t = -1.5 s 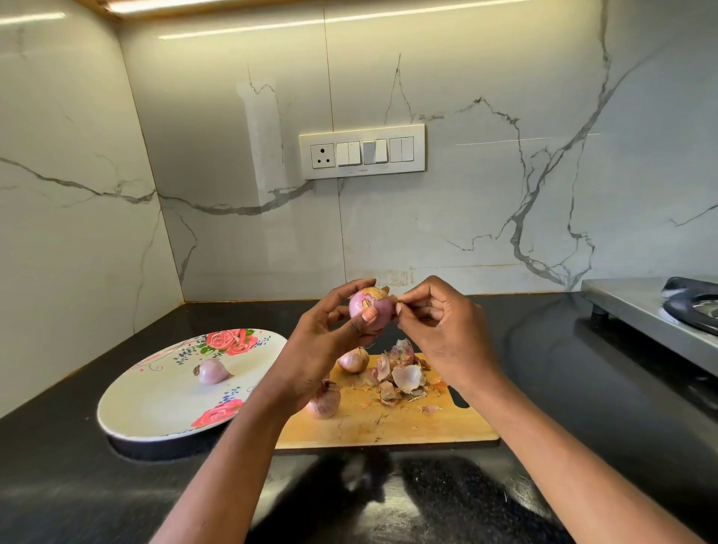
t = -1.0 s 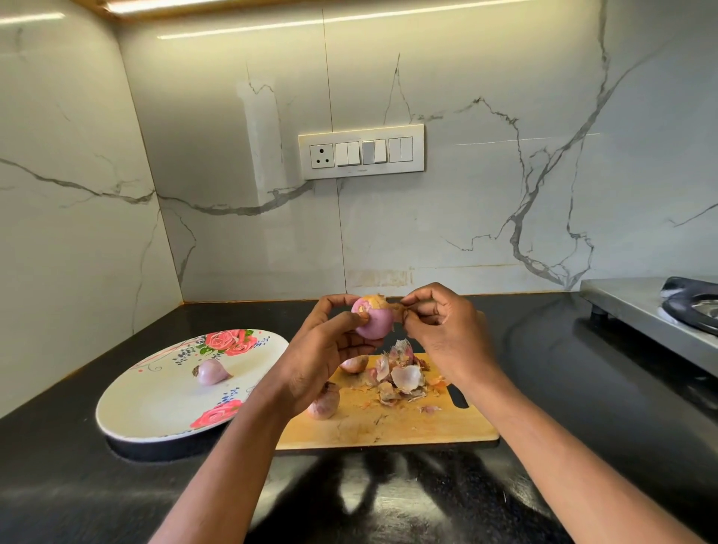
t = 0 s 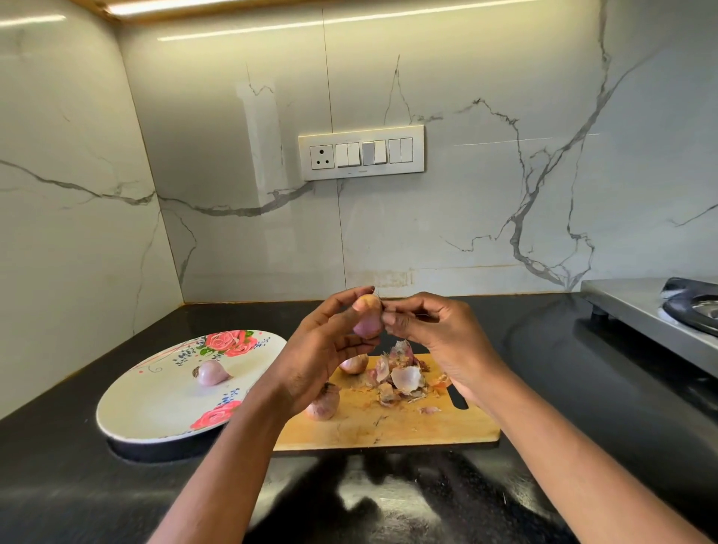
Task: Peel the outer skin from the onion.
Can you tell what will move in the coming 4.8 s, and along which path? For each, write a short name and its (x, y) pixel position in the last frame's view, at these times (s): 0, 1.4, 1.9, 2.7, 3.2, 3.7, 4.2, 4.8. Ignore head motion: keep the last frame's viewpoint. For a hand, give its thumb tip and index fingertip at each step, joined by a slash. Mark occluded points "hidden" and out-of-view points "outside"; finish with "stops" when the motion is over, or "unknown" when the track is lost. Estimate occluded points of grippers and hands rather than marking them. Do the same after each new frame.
left hand: (364, 308)/(377, 292) (387, 350)/(368, 305) (380, 339)/(374, 299) (379, 335)/(365, 295) (379, 338)/(364, 299) (378, 339)/(368, 300) (375, 342)/(372, 300) (377, 337)/(372, 295)
right hand: (385, 320)/(384, 305) (374, 323)/(374, 305) (387, 322)/(381, 297) (390, 311)/(388, 307) (386, 324)/(394, 309) (389, 313)/(382, 302) (388, 323)/(389, 314) (392, 324)/(401, 315)

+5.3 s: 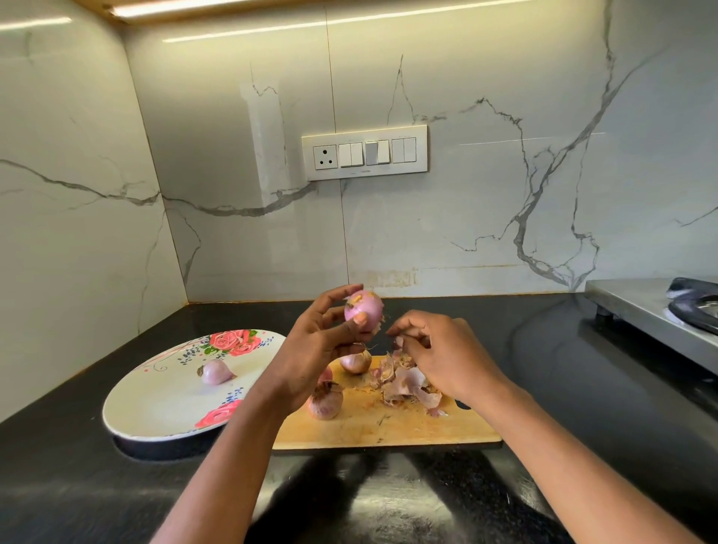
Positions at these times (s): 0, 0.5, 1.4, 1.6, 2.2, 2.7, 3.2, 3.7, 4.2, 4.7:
small pink onion: (363, 311) (374, 324) (376, 324) (374, 322) (366, 311) (370, 318) (367, 316) (367, 320) stops
left hand: (362, 322)/(364, 288) (379, 344)/(383, 299) (377, 343)/(383, 300) (385, 341)/(383, 301) (367, 318)/(369, 288) (365, 314)/(373, 299) (356, 309)/(368, 301) (360, 303)/(361, 313) stops
right hand: (403, 338)/(388, 331) (391, 321)/(389, 309) (394, 324)/(398, 320) (395, 321)/(399, 314) (404, 325)/(395, 324) (389, 321)/(388, 307) (404, 304)/(398, 306) (371, 337)/(375, 303) (381, 321)/(378, 303) (384, 323)/(378, 307)

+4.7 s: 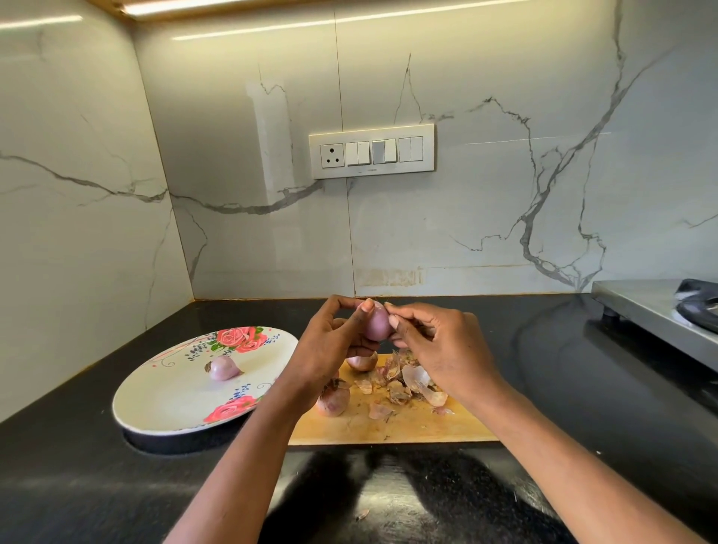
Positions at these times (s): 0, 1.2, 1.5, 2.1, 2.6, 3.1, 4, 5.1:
small pink onion: (377, 322) (370, 314) (375, 318) (381, 310) (370, 310) (377, 310) (336, 300) (383, 316)
left hand: (369, 306)/(369, 307) (367, 308)/(374, 294) (376, 313)/(383, 293) (373, 309)/(384, 290) (374, 317)/(373, 288) (384, 323)/(378, 285) (345, 303)/(329, 278) (395, 347)/(379, 301)
right hand: (392, 321)/(385, 305) (389, 323)/(388, 296) (389, 326)/(390, 304) (411, 298)/(408, 292) (389, 332)/(390, 303) (394, 317)/(398, 314) (399, 333)/(397, 345) (405, 301)/(399, 304)

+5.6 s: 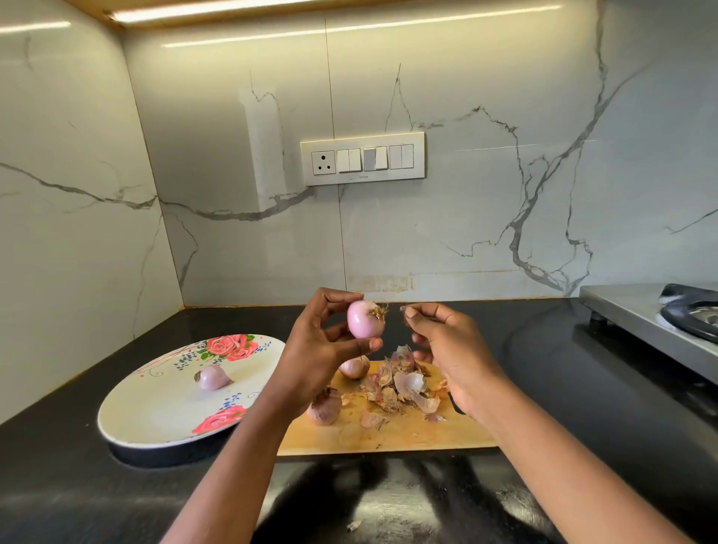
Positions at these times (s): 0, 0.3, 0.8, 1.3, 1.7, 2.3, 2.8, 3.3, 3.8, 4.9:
left hand: (377, 349)/(359, 305) (375, 348)/(356, 306) (379, 345)/(370, 306) (383, 340)/(375, 297) (380, 351)/(370, 303) (378, 350)/(365, 304) (380, 354)/(369, 306) (382, 356)/(372, 312) (377, 352)/(367, 307) (366, 325)/(369, 293)
right hand: (407, 312)/(400, 311) (388, 330)/(389, 327) (390, 323)/(386, 312) (399, 304)/(394, 303) (396, 329)/(385, 313) (393, 322)/(390, 315) (387, 326)/(384, 317) (388, 330)/(388, 325) (401, 312)/(392, 312) (392, 320)/(390, 313)

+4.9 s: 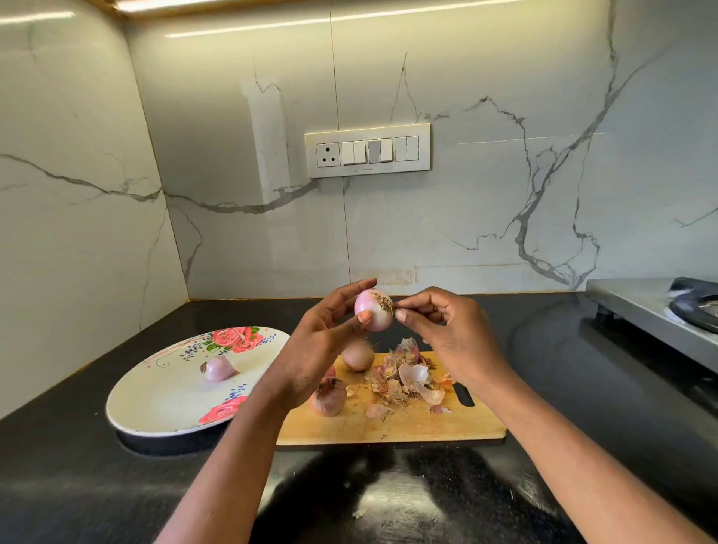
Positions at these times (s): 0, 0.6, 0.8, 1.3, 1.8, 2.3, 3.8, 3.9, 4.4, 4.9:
right hand: (397, 312)/(395, 305) (396, 311)/(396, 312) (399, 310)/(397, 311) (386, 320)/(391, 302) (401, 301)/(398, 306) (410, 330)/(396, 328) (394, 317)/(391, 299) (389, 315)/(390, 299) (393, 322)/(393, 306) (389, 327)/(393, 314)

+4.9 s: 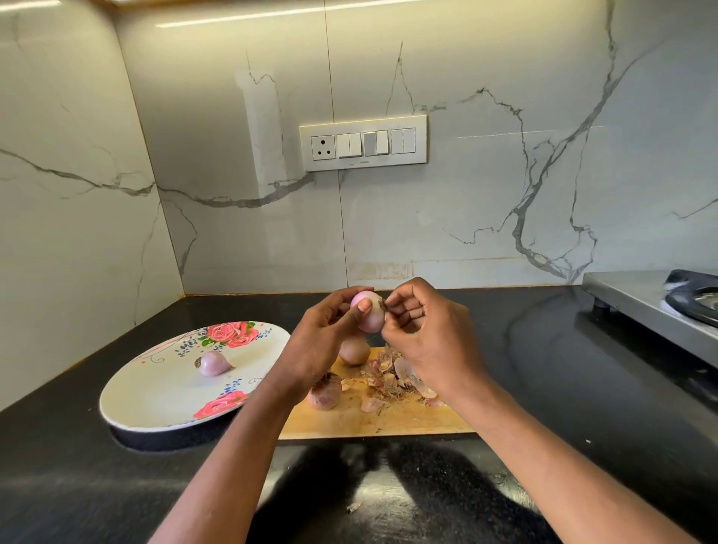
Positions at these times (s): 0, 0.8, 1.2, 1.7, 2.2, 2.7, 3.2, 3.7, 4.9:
left hand: (364, 303)/(374, 292) (367, 308)/(370, 285) (375, 311)/(376, 284) (379, 324)/(368, 284) (380, 326)/(369, 285) (386, 343)/(372, 291) (377, 324)/(363, 281) (383, 345)/(375, 295) (381, 324)/(369, 287)
right hand: (384, 320)/(388, 308) (385, 313)/(381, 294) (388, 307)/(389, 304) (389, 307)/(386, 296) (391, 299)/(389, 297) (394, 311)/(399, 305) (395, 312)/(387, 306) (390, 310)/(397, 297) (408, 297)/(397, 308)

